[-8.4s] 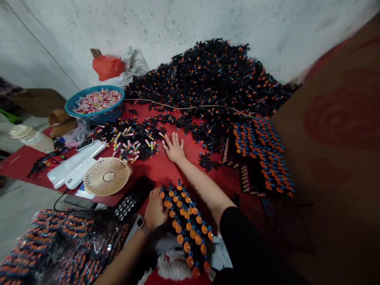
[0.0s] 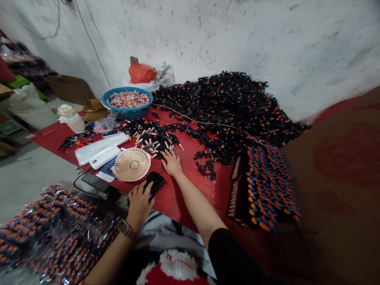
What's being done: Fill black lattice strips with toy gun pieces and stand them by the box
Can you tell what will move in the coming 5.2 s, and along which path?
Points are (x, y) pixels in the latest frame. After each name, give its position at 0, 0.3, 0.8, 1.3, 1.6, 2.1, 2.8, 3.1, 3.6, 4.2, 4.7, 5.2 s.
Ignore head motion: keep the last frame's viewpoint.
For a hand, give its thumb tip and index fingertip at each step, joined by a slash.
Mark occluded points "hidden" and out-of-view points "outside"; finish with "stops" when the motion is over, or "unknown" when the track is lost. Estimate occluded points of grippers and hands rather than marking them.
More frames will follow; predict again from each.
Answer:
black lattice strip: (150, 188) (154, 185) (177, 204) (179, 216) (179, 214) (187, 223) (188, 216) (185, 220) (181, 211) (183, 220) (182, 211) (181, 207)
black toy gun piece: hidden hidden hidden hidden (206, 195) (183, 194) (178, 197) (177, 196) (175, 197) (173, 198) hidden hidden
black toy gun piece: hidden hidden hidden hidden hidden (199, 179) (201, 180) (198, 199) (185, 201) (176, 202) hidden hidden
black toy gun piece: hidden hidden hidden (198, 185) (196, 185) (196, 185) (196, 185) (196, 185) (196, 185) (201, 183) (193, 198) (186, 201)
left hand: (150, 195)/(152, 182) (156, 194)/(157, 182) (180, 212)/(176, 200) (177, 211)/(182, 205) (180, 212)/(187, 207) (185, 219)/(186, 214) (178, 206)/(176, 211) (173, 198)/(174, 194) (169, 199)/(174, 197) (167, 198)/(173, 196) (171, 199)/(174, 196) (172, 199)/(175, 198)
right hand: (162, 160)/(160, 151) (179, 169)/(174, 163) (190, 176)/(188, 167) (196, 188)/(194, 189) (201, 196)/(205, 192) (179, 192)/(179, 196) (205, 193)/(204, 195) (181, 202)/(181, 200) (177, 204)/(172, 202) (195, 192)/(194, 189) (179, 203)/(181, 201) (176, 207)/(175, 200)

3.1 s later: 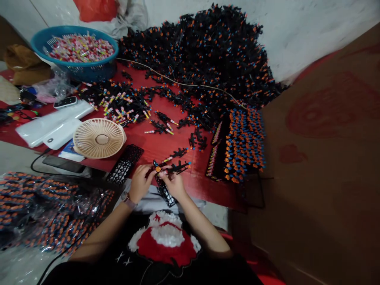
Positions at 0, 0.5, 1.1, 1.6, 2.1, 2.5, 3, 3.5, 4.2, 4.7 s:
black lattice strip: (164, 188) (161, 182) (164, 188) (162, 181) (162, 178) (163, 179) (170, 179) (169, 177) (167, 170) (166, 168)
black toy gun piece: (177, 168) (165, 171) (157, 173) hidden hidden hidden hidden hidden hidden hidden
black toy gun piece: (178, 154) (178, 154) (181, 153) (172, 168) (165, 172) (169, 176) (166, 175) (166, 174) (162, 165) hidden
black toy gun piece: hidden hidden hidden hidden hidden hidden hidden (164, 140) (187, 164) (177, 172)
right hand: (161, 174)/(161, 171) (158, 175)/(153, 174) (175, 161)/(175, 159) (159, 174)/(161, 172) (158, 177)/(156, 172) (160, 177)/(159, 171) (167, 137)/(167, 122) (169, 148)/(168, 139) (175, 168)/(171, 167) (164, 174)/(161, 172)

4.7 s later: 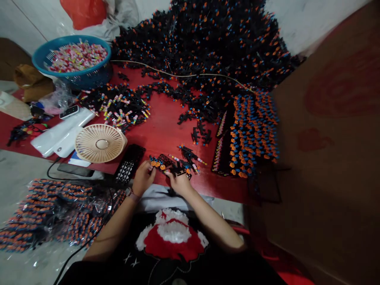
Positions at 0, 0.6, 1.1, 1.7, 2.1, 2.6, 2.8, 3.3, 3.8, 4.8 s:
black toy gun piece: (180, 170) (169, 173) (167, 172) hidden hidden hidden hidden hidden hidden hidden
black toy gun piece: (190, 154) (189, 156) (195, 177) (179, 177) (172, 178) (171, 176) hidden hidden hidden hidden
black toy gun piece: hidden hidden (186, 158) (186, 158) (186, 158) (200, 166) (188, 179) (182, 185) (175, 182) (173, 179)
black toy gun piece: hidden hidden hidden hidden hidden (186, 167) (186, 167) (186, 167) (186, 167) (194, 162)
right hand: (167, 172)/(163, 171) (188, 164)/(187, 159) (177, 174)/(177, 174) (168, 176)/(165, 175) (179, 171)/(173, 169) (186, 171)/(190, 171) (172, 178)/(175, 175) (169, 180)/(172, 182) (171, 178)/(169, 174) (199, 171)/(197, 170)

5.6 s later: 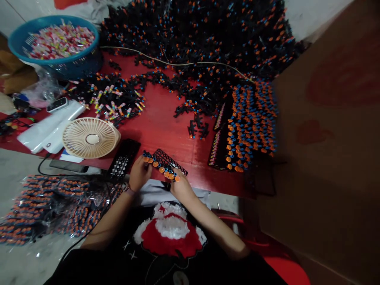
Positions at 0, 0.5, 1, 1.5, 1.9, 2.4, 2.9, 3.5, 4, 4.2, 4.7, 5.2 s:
black lattice strip: (167, 165) (165, 175) (163, 177) (165, 174) (165, 173) (164, 172) (164, 170) (164, 167) (163, 167) (165, 168) (164, 161) (163, 160)
black toy gun piece: (176, 176) (168, 192) (162, 189) (168, 191) (169, 190) (167, 188) (168, 185) hidden hidden hidden hidden hidden
black toy gun piece: hidden hidden hidden hidden hidden (184, 145) (181, 155) (185, 181) (171, 184) (175, 184) hidden hidden
black toy gun piece: hidden hidden hidden hidden hidden hidden hidden (181, 137) (181, 137) (181, 137) (187, 148) (192, 171)
right hand: (172, 181)/(165, 175) (151, 133)/(152, 124) (137, 112)/(139, 97) (165, 138)/(165, 124) (182, 154)/(179, 150) (185, 154)/(181, 141) (180, 165)/(181, 160) (171, 182)/(169, 181) (171, 186)/(165, 186) (177, 162)/(174, 158) (186, 159)/(187, 156) (177, 176)/(175, 174)

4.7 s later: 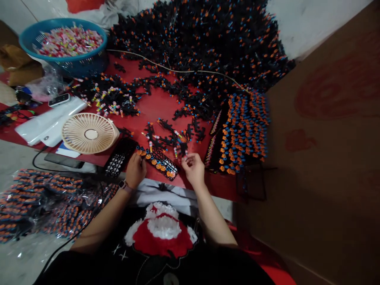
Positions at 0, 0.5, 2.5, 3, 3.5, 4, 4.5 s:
black lattice strip: (160, 161) (159, 160) (163, 178) (165, 188) (165, 187) (164, 190) (165, 190)
black toy gun piece: (183, 149) (188, 171) hidden hidden hidden hidden hidden
black toy gun piece: hidden (175, 143) (175, 145) (171, 164) (163, 163) (169, 163) (157, 166)
left hand: (143, 160)/(145, 159) (143, 160)/(146, 158) (144, 167)/(148, 165) (146, 169)/(151, 167) (147, 170)/(151, 164) (150, 171)/(154, 166) (151, 172)/(151, 171)
right hand: (182, 159)/(183, 157) (172, 176)/(170, 174) (178, 157)/(176, 158) (157, 164)/(155, 164) (157, 165)/(155, 167) (161, 167)/(159, 167) (160, 169)/(157, 171)

